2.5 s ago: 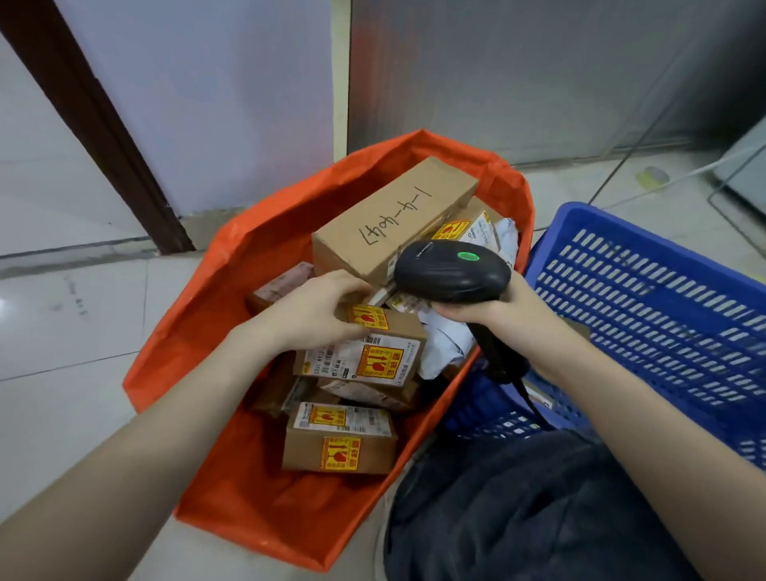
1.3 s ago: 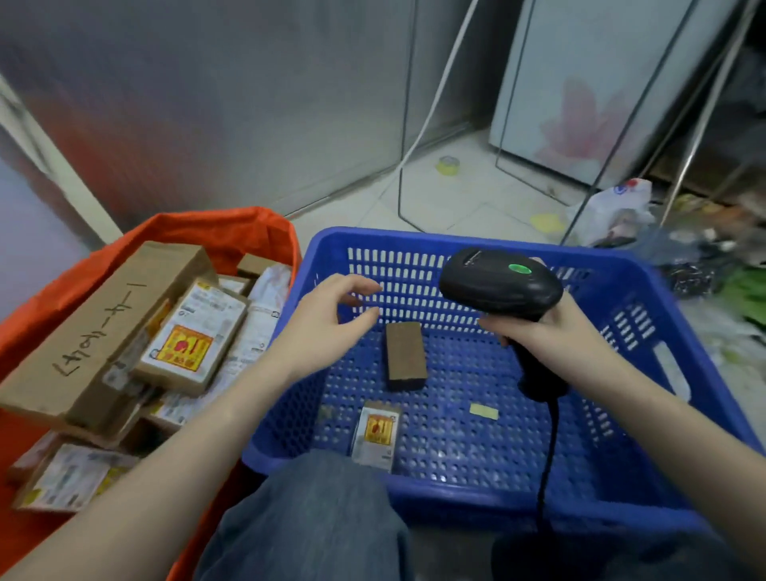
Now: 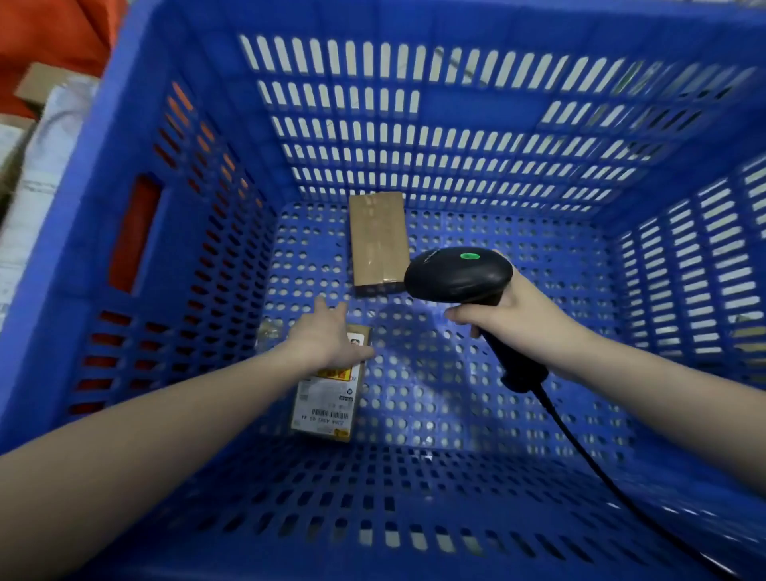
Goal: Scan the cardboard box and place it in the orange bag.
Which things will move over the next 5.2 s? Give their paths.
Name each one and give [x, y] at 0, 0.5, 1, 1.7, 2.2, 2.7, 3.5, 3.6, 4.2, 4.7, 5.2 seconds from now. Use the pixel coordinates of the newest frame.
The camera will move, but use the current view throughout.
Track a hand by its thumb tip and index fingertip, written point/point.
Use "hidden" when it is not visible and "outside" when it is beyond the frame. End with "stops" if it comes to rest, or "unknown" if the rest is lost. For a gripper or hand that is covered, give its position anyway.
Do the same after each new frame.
black barcode scanner: [469, 291] [591, 135] hidden hidden hidden hidden hidden hidden hidden hidden hidden
cardboard box with fragile stickers and handwriting: [330, 386] [386, 225] hidden hidden hidden hidden hidden hidden hidden hidden outside
left hand: [376, 346]/[340, 304] [408, 92]/[358, 73] unknown
right hand: [440, 305]/[446, 263] [505, 186]/[518, 88] unknown

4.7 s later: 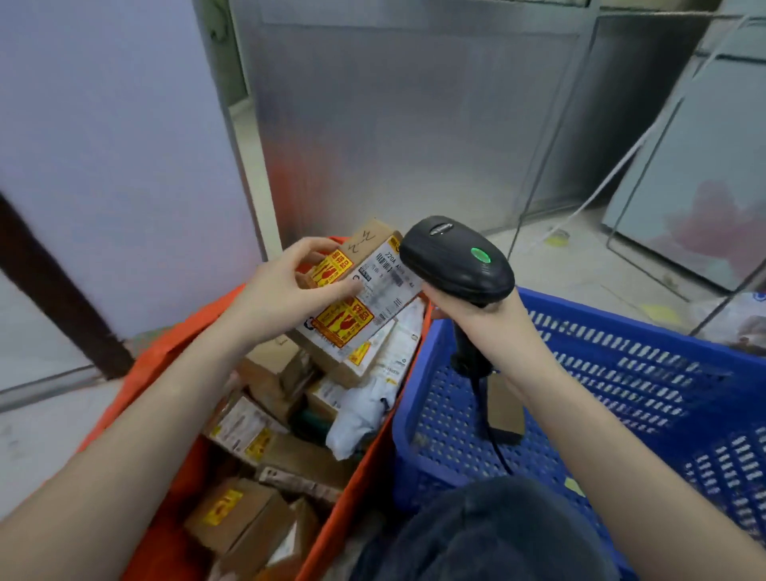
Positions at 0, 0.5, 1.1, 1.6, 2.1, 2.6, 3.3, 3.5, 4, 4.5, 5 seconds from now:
black barcode scanner: [461, 276] [343, 335] [389, 324] [599, 320] [652, 369] [611, 405] [621, 391] [639, 365] outside [764, 350] [727, 339]
cardboard box with fragile stickers and handwriting: [354, 294] [285, 416] [229, 452] [229, 452] hidden hidden hidden hidden hidden hidden hidden
plain cardboard box with white label: [504, 409] [504, 409] [504, 409] [504, 409] [504, 409] [508, 404] [520, 386] [545, 363] [631, 320] [645, 344] [615, 322]
left hand: [361, 278]/[349, 244] [285, 395]/[290, 367] [322, 337]/[330, 322] [509, 322]/[502, 287] [564, 339]/[551, 314] [532, 407]/[502, 370] [543, 393]/[510, 353] [577, 368]/[536, 328] [624, 306]/[626, 310] [604, 316]/[622, 317] [625, 316]/[592, 294]
right hand: [421, 273]/[435, 250] [312, 345]/[318, 319] [358, 330]/[362, 324] [559, 321]/[564, 326] [627, 373]/[629, 365] [590, 406]/[595, 400] [599, 389]/[601, 383] [613, 363]/[616, 361] [726, 327]/[727, 313] [726, 331]/[717, 321] [690, 325]/[686, 313]

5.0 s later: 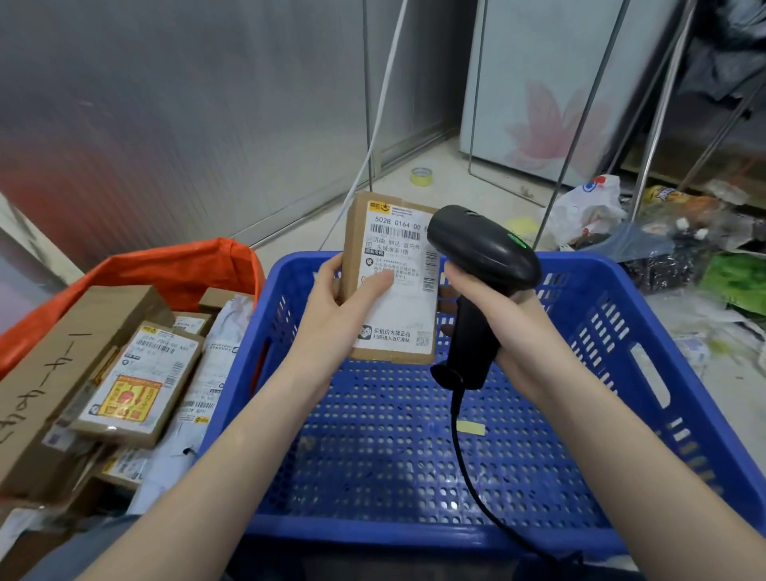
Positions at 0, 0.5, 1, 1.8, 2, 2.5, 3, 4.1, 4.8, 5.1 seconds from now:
plain cardboard box with white label: [391, 278] [382, 283] [378, 282] [365, 285] [369, 279] [392, 285] [370, 289] [345, 272] [380, 256] [368, 241]
left hand: [387, 272]/[363, 253] [392, 282]/[346, 251] [390, 284]/[343, 250] [376, 282]/[331, 258] [378, 279]/[334, 251] [403, 292]/[358, 259] [385, 287]/[340, 263] [353, 266]/[316, 254] [359, 268]/[326, 250] [357, 267]/[319, 252]
right hand: [441, 265]/[443, 249] [436, 280]/[444, 298] [438, 287]/[445, 294] [443, 288]/[453, 294] [446, 290]/[453, 296] [439, 294]/[447, 301] [445, 295]/[454, 306] [449, 297]/[460, 304] [453, 291]/[465, 302] [447, 283]/[455, 287]

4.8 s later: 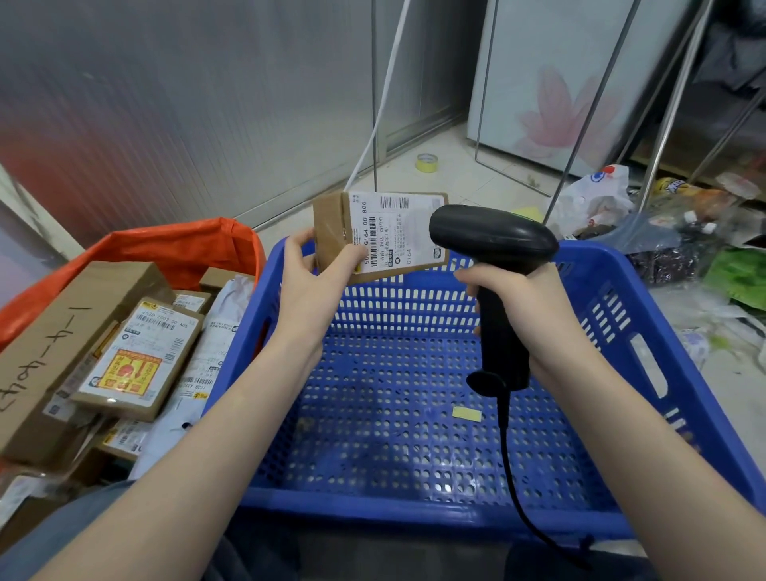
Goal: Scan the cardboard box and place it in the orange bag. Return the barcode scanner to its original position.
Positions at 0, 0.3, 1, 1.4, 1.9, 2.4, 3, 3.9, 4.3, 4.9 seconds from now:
black barcode scanner: [496, 258] [490, 257] [258, 289] [77, 341] [55, 415] [102, 350] outside outside [683, 462] [670, 459]
plain cardboard box with white label: [381, 235] [369, 219] outside outside [6, 546] [46, 525] [46, 525] hidden hidden hidden
left hand: [360, 247]/[327, 228] [357, 246]/[319, 230] [40, 208]/[21, 194] outside [43, 451]/[43, 428] [31, 373]/[32, 335] [643, 341]/[632, 258] outside outside/[727, 414] outside/[742, 402]
right hand: [454, 271]/[466, 282] [448, 263]/[456, 267] [226, 305]/[234, 308] [60, 375]/[55, 367] [52, 448]/[36, 439] [50, 381]/[99, 315] outside outside [687, 473]/[696, 447] [674, 468]/[670, 437]

